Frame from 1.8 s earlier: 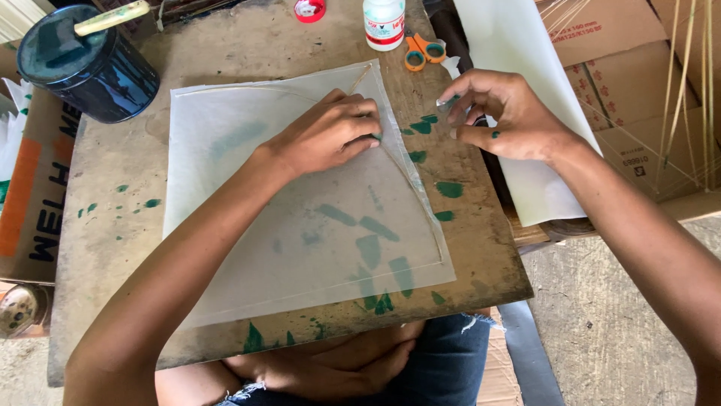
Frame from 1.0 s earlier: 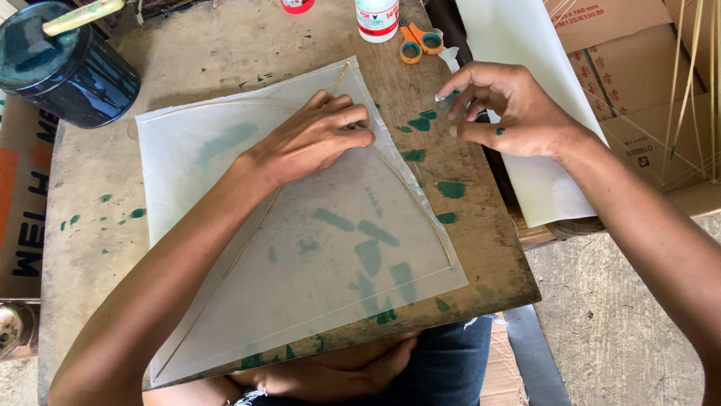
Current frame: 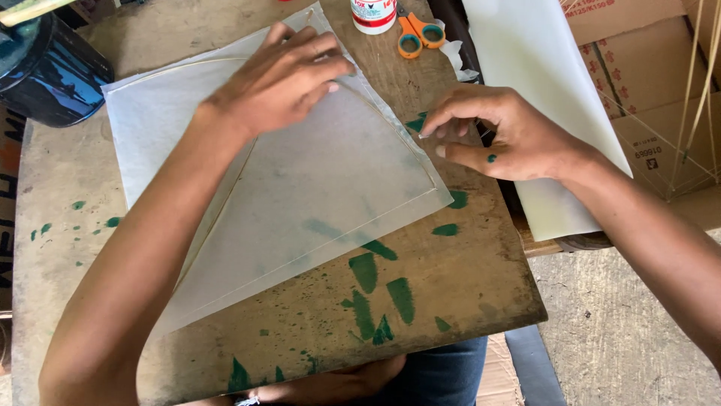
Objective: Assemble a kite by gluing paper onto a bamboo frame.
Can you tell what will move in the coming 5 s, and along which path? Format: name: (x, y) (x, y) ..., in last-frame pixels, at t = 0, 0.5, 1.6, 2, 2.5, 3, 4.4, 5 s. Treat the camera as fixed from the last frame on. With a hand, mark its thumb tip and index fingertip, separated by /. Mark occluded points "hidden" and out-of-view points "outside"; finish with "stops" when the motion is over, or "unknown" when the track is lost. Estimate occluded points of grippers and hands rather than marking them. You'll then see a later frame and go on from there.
white paper kite with bamboo frame: (259, 160) (255, 160) (251, 156) (253, 155) (252, 155) (250, 155) (243, 153) (243, 152)
left hand: (331, 88)/(342, 78) (387, 154)/(410, 148) (382, 146)/(404, 148) (382, 147)/(403, 147) (380, 147)/(403, 148) (378, 146)/(401, 147) (375, 149)/(394, 148) (372, 147)/(396, 145)
right hand: (441, 151)/(423, 137) (450, 166)/(421, 152) (444, 164)/(414, 149) (444, 167)/(414, 149) (440, 166)/(413, 152) (441, 169)/(416, 162) (458, 169)/(433, 180) (465, 170)/(436, 184)

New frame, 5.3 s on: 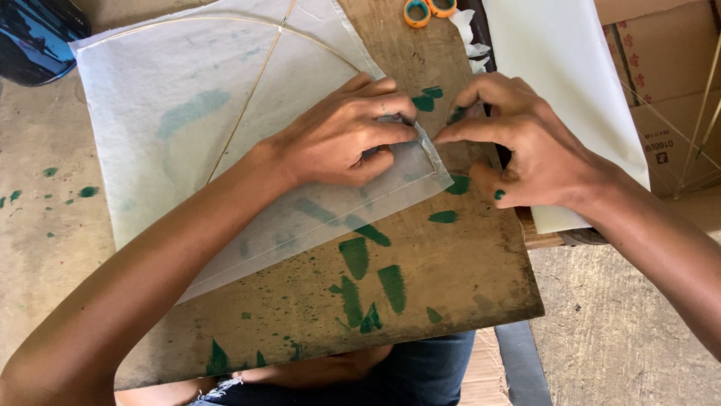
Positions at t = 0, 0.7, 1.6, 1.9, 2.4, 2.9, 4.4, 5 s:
white paper kite with bamboo frame: (243, 135) (244, 137) (245, 134) (241, 133) (241, 132) (239, 134) (277, 179) (280, 231)
left hand: (388, 139)/(412, 139) (391, 137)/(414, 136) (390, 139)/(413, 138) (421, 177)/(405, 142) (428, 198)/(410, 137) (425, 201)/(411, 137) (407, 101)/(417, 101) (388, 122)/(403, 126)
right hand: (488, 158)/(440, 140) (486, 167)/(429, 145) (490, 166)/(450, 168) (491, 176)/(443, 182) (482, 180)/(455, 190) (488, 187)/(456, 203) (485, 82)/(458, 66) (493, 72)/(469, 53)

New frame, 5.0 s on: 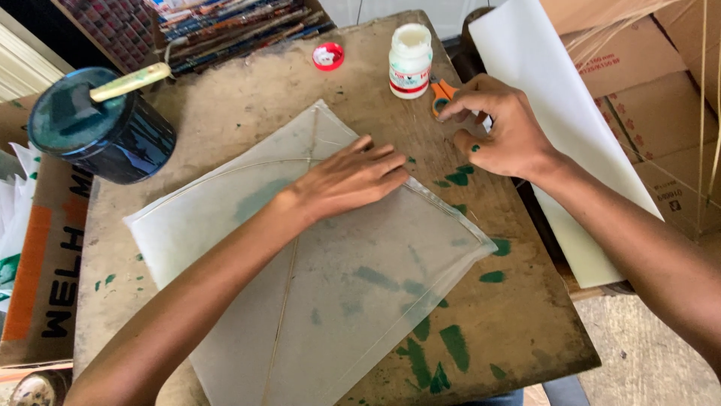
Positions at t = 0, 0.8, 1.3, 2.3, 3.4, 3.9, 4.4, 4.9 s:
white paper kite with bamboo frame: (304, 262) (305, 267) (322, 281) (315, 255) (315, 255) (315, 255) (315, 255) (324, 254)
white glue jar with red label: (410, 63) (410, 63) (410, 63) (391, 57) (372, 139) (370, 66) (373, 59) (376, 61)
left hand: (385, 171)/(398, 174) (398, 189)/(396, 205) (394, 153)/(401, 146) (398, 77)/(373, 30) (376, 140)/(359, 118) (382, 97)/(349, 52) (388, 92)/(351, 45) (385, 132)/(386, 125)
right hand: (462, 129)/(442, 117) (475, 184)/(444, 168) (454, 105)/(437, 70) (378, 86)/(387, 51) (368, 167)/(393, 154) (410, 111)/(418, 54) (430, 120)/(400, 111) (435, 120)/(400, 112)

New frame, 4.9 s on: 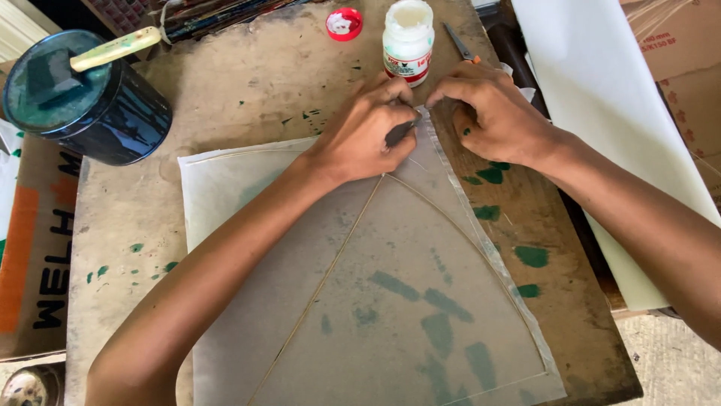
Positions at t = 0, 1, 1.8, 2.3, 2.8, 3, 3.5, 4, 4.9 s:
white paper kite with bamboo frame: (344, 271) (342, 273) (347, 267) (348, 265) (351, 261) (353, 262) (375, 266) stops
white glue jar with red label: (408, 45) (408, 45) (408, 45) (408, 45) (408, 45) (413, 41) (431, 18) (424, 25) (424, 25)
left hand: (412, 130)/(413, 122) (406, 136)/(412, 127) (415, 119)/(408, 107) (411, 114)/(399, 107) (412, 114)/(401, 104) (405, 118)/(398, 110) (399, 118)/(383, 116) (405, 100)/(391, 106) (390, 83)/(376, 69)
right hand: (469, 118)/(430, 107) (464, 120)/(425, 110) (461, 108)/(437, 76) (456, 107)/(443, 69) (447, 90)/(462, 45) (409, 81)/outside (415, 60)/outside (437, 117)/(450, 43) (440, 116)/(448, 37)

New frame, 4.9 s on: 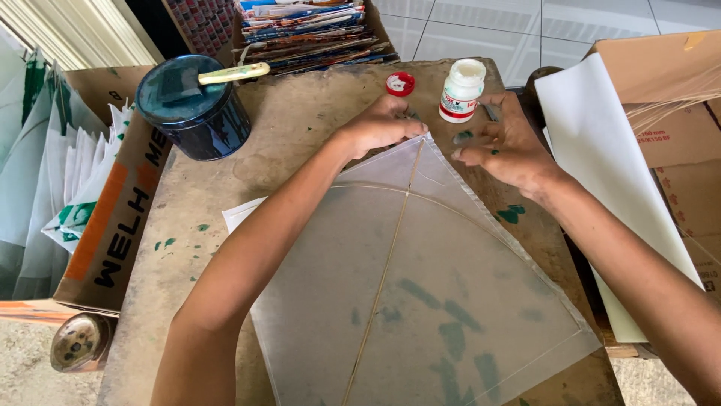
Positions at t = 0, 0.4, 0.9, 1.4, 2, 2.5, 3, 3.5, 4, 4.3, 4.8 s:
white paper kite with bamboo frame: (389, 276) (381, 276) (327, 283) (315, 283) (313, 286) (315, 283) (314, 280) stops
left hand: (424, 127)/(413, 115) (396, 142)/(386, 119) (271, 165)/(257, 157) (260, 163)/(242, 148) (375, 182)/(387, 165) (372, 164)/(393, 157) (372, 169)/(391, 167) (371, 175)/(392, 172) (375, 175)/(390, 174) (379, 174)/(389, 172) (380, 178)/(395, 176)
right hand: (463, 158)/(478, 98) (460, 166)/(466, 109) (404, 173)/(396, 124) (384, 188)/(372, 134) (423, 191)/(418, 157) (428, 179)/(419, 160) (419, 177)/(422, 152) (431, 180)/(424, 153) (433, 179)/(425, 153) (441, 183)/(427, 151) (433, 185)/(425, 153)

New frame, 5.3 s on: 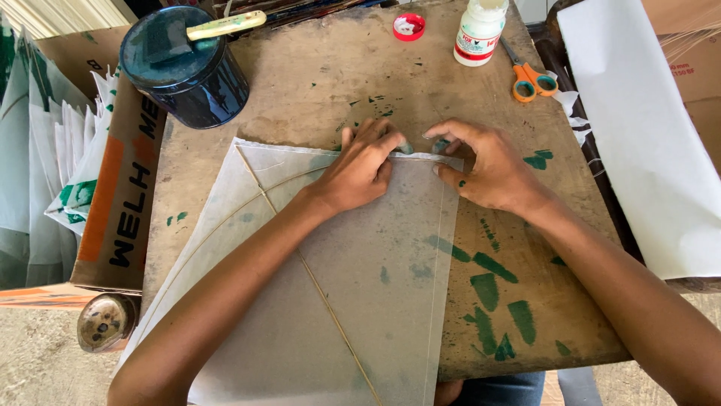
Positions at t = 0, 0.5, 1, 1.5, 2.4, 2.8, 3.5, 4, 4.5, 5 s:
left hand: (380, 159)/(397, 158) (381, 159)/(402, 153) (383, 160)/(404, 155) (386, 156)/(411, 149) (399, 156)/(408, 157) (409, 161)/(412, 157) (410, 164)/(410, 161) (410, 163)/(411, 162) (413, 168)/(415, 162) (422, 166)/(425, 165)
right hand: (438, 169)/(428, 130) (436, 171)/(422, 139) (439, 172)/(423, 138) (436, 171)/(418, 134) (449, 167)/(440, 132) (454, 165)/(439, 138) (457, 169)/(440, 141) (460, 166)/(436, 142) (462, 169)/(442, 147) (462, 166)/(440, 140)

